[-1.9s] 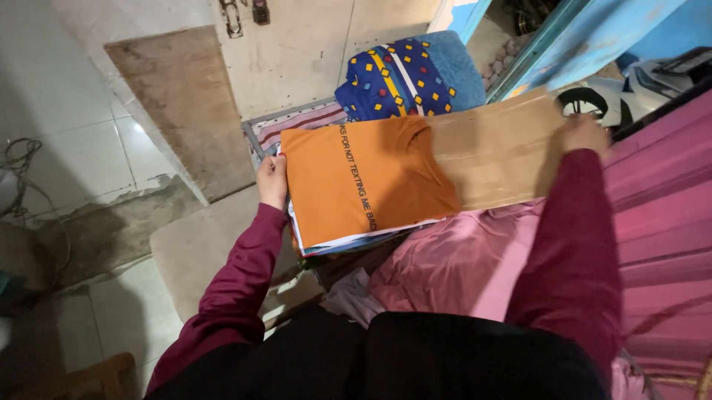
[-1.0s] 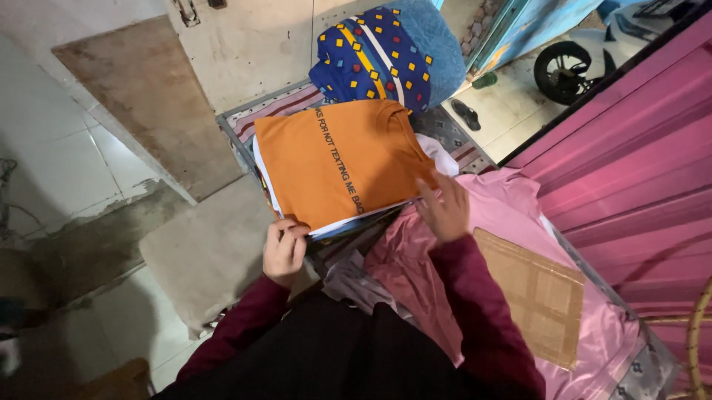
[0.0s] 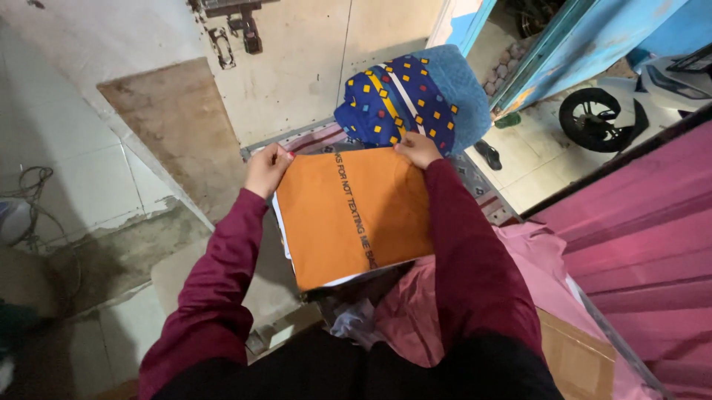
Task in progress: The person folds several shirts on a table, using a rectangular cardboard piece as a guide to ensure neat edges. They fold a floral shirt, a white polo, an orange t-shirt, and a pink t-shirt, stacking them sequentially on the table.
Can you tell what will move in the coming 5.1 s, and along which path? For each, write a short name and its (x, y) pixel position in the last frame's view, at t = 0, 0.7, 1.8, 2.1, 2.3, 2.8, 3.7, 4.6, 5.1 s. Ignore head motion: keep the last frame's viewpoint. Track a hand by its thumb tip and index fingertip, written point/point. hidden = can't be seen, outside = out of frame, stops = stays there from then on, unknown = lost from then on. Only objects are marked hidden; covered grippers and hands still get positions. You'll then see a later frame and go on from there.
brown cardboard folding guide: (570, 356) (570, 356) (570, 356) (570, 356) (570, 356) (570, 356) (570, 356) (530, 371) (502, 322)
orange t-shirt with black text: (354, 213) (361, 227) (360, 228) (360, 221) (366, 217) (369, 207) (363, 208) (362, 223) (362, 223)
pink t-shirt: (528, 283) (528, 283) (528, 283) (528, 283) (528, 283) (528, 283) (528, 283) (531, 337) (578, 372)
left hand: (292, 154)/(284, 159) (310, 169)/(298, 172) (370, 161)/(366, 158) (309, 173)/(305, 170) (304, 168)/(296, 158) (290, 158)/(286, 158) (348, 224)/(354, 194) (431, 324)/(429, 307) (414, 320)/(412, 313)
right hand: (394, 145)/(403, 148) (403, 153)/(402, 157) (410, 156)/(410, 158) (409, 157)/(410, 156) (414, 153)/(420, 142) (322, 285)/(307, 261) (364, 214)/(373, 190) (516, 322)/(532, 308) (516, 279)/(528, 282)

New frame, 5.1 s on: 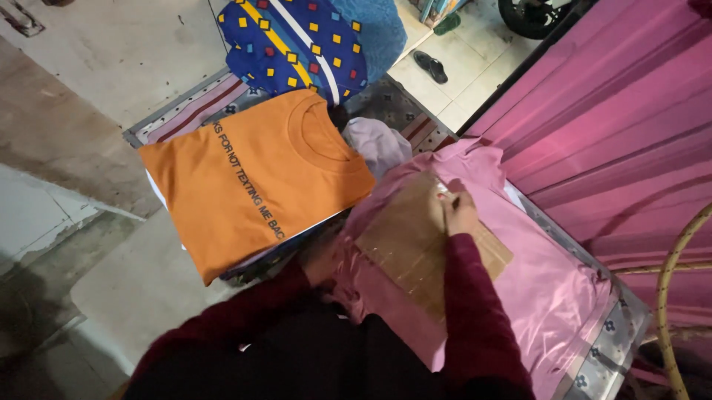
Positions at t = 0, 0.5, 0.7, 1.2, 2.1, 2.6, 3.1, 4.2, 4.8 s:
brown cardboard folding guide: (428, 244) (414, 235) (415, 233) (414, 233) (416, 240) (416, 243) (437, 222) (427, 198) (443, 210)
pink t-shirt: (495, 278) (499, 268) (501, 269) (500, 269) (489, 279) (488, 283) (487, 272) (494, 259) (481, 277)
left hand: (347, 263)/(346, 256) (352, 231)/(346, 222) (354, 231)/(348, 229) (352, 228)/(349, 224) (337, 267)/(333, 259) (338, 270)/(332, 265) (372, 198)/(378, 198) (405, 243)/(412, 219) (407, 242)/(416, 218)
right hand: (443, 196)/(456, 197) (426, 191)/(441, 192) (425, 190)/(439, 190) (426, 187)/(438, 188) (409, 259)/(422, 225) (404, 259)/(416, 223) (426, 246)/(429, 222) (433, 217)/(433, 215) (469, 386)/(486, 379)

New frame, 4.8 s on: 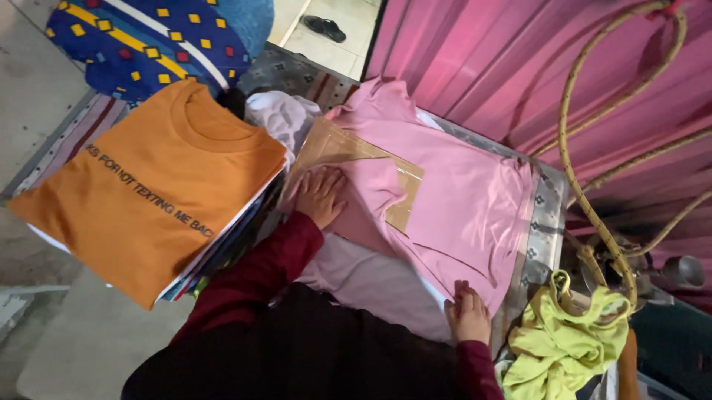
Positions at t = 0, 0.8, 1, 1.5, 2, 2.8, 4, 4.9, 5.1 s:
brown cardboard folding guide: (354, 156) (348, 151) (348, 151) (350, 151) (335, 149) (326, 148) (318, 142) stops
pink t-shirt: (423, 206) (418, 198) (422, 201) (419, 193) (425, 189) (420, 192) (424, 183) stops
left hand: (345, 202)/(343, 176) (344, 205)/(342, 175) (345, 206)/(345, 175) (346, 206)/(343, 176) (340, 207)/(349, 195) (339, 210)/(349, 196) (339, 208)/(349, 193) stops
right hand: (450, 303)/(461, 291) (504, 269)/(502, 268) (522, 261)/(529, 263) (501, 219)/(509, 220) (369, 173)/(374, 162) (381, 157)/(388, 151) (367, 115)/(371, 118) (379, 133)/(380, 130) (356, 116)/(355, 110)

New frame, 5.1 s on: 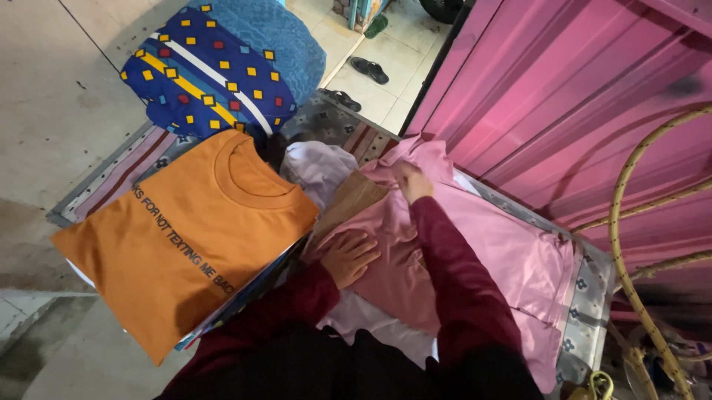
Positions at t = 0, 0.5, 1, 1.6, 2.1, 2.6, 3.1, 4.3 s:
brown cardboard folding guide: (356, 198) (351, 196) (358, 197) (362, 192) (349, 213) (351, 203) (346, 213) (346, 213)
pink t-shirt: (456, 253) (452, 253) (455, 247) (445, 246) (459, 275) stops
left hand: (366, 268)/(378, 253) (364, 267)/(377, 253) (386, 253)/(392, 233) (388, 228)/(393, 206) (390, 225)/(393, 203) (377, 214)/(380, 193) (354, 268)/(345, 261) (359, 254)/(363, 255)
right hand: (397, 177)/(396, 171) (394, 179)/(396, 180) (402, 220)/(403, 217) (446, 167)/(448, 165) (411, 281)/(405, 274) (403, 300)/(402, 291) (399, 294)/(401, 280) (420, 282)/(416, 284)

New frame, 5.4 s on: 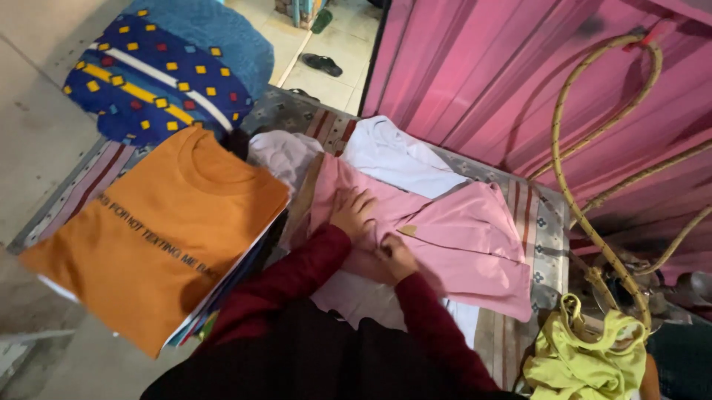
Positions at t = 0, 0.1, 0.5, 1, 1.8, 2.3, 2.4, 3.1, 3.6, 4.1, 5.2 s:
pink t-shirt: (423, 236) (421, 236) (410, 238) (411, 242) (414, 242) (408, 246) (406, 246) (375, 226) (357, 216) stops
left hand: (374, 222)/(376, 198) (373, 225)/(375, 201) (374, 220)/(377, 199) (394, 201)/(393, 188) (389, 259)/(407, 238) (382, 256)/(398, 239) (382, 265)/(397, 237) (406, 266)/(406, 234) (382, 286)/(385, 266) (313, 233)/(316, 236) (325, 153)/(323, 146)
right hand: (381, 247)/(386, 240) (397, 233)/(404, 218) (501, 233)/(504, 222) (526, 249)/(528, 260) (513, 293)/(520, 284) (520, 298)/(524, 306) (518, 286)/(524, 300) (423, 195)/(416, 186) (375, 204)/(379, 188) (364, 279)/(362, 254) (413, 193)/(412, 189)

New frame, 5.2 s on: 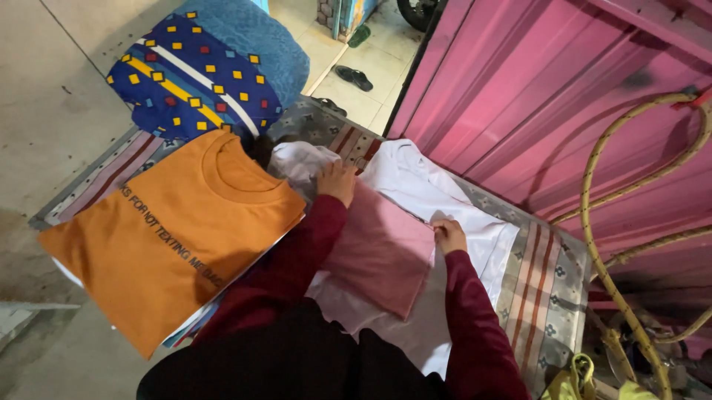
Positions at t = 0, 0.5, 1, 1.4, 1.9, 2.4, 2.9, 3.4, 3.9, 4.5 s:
brown cardboard folding guide: hidden hidden hidden hidden hidden (467, 208) hidden hidden hidden (407, 303)
pink t-shirt: (378, 244) (377, 240) (372, 245) (371, 246) (395, 253) (450, 267) (444, 253) (432, 254) (429, 251) (429, 247)
left hand: (354, 179)/(353, 171) (345, 172)/(341, 167) (320, 263)/(321, 240) (314, 261)/(308, 250) (380, 282)/(374, 268) (400, 250)/(381, 184) (414, 235)/(432, 221) (393, 291)/(396, 278) (377, 281)/(370, 278) (380, 274)/(382, 268)
right hand: (438, 227)/(437, 223) (435, 220)/(439, 217) (394, 314)/(394, 307) (357, 236)/(358, 224) (370, 220)/(377, 205) (478, 269)/(474, 223) (488, 295)/(478, 282) (439, 321)/(447, 314) (453, 310)/(454, 312) (462, 303)/(459, 299)

